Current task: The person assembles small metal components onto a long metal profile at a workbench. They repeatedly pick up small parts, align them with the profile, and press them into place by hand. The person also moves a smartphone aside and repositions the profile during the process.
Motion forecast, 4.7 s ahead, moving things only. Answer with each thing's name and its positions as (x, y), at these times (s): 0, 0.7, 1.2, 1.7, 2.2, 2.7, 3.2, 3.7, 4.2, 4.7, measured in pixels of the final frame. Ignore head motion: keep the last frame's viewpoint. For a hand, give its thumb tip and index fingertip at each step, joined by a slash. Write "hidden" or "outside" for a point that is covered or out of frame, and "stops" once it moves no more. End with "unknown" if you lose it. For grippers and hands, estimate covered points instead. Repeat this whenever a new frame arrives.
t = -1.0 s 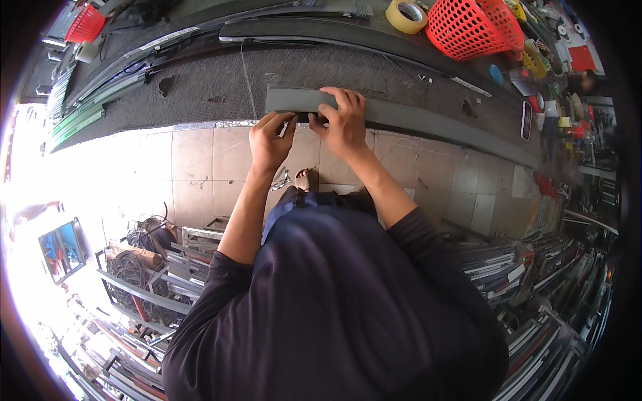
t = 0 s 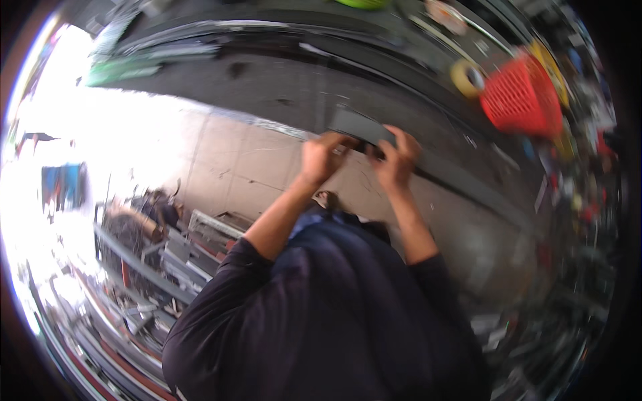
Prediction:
bundle of long metal profiles with blue-and-white labels: (150, 60) (150, 60) (150, 60) (150, 60) (141, 81) (132, 92) (111, 94) (108, 44) (463, 174) (390, 365)
left hand: (351, 146)/(352, 141) (327, 162)/(317, 145) (157, 91)/(153, 87) (155, 81)/(150, 76) (143, 93)/(142, 97) (137, 106)/(148, 102) (128, 93)/(136, 87) (135, 74)/(144, 65) (296, 286)/(344, 267) (287, 197)/(292, 196)
right hand: (370, 149)/(381, 149) (379, 150)/(389, 151) (205, 77)/(201, 59) (197, 73)/(193, 65) (173, 90)/(178, 71) (150, 113)/(161, 98) (150, 128)/(152, 102) (159, 130)/(175, 94) (269, 253)/(303, 263) (324, 325)/(316, 329)

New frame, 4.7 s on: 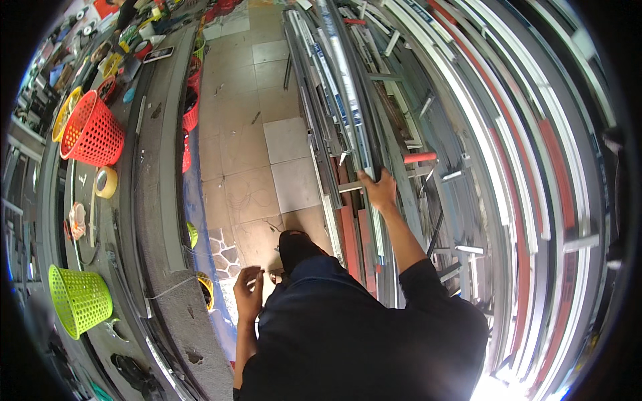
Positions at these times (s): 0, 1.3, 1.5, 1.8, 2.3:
bundle of long metal profiles with blue-and-white labels: (350, 90) (341, 57) (341, 58) (341, 55) (292, 19)
left hand: (261, 273)/(259, 269) (260, 275)/(261, 276) (257, 269)/(257, 269) (249, 260)/(251, 261) (243, 240)/(245, 243)
right hand: (358, 171)/(370, 173) (368, 128)/(386, 123) (369, 127)/(388, 121) (372, 125)/(392, 122) (191, 57)/(190, 48)

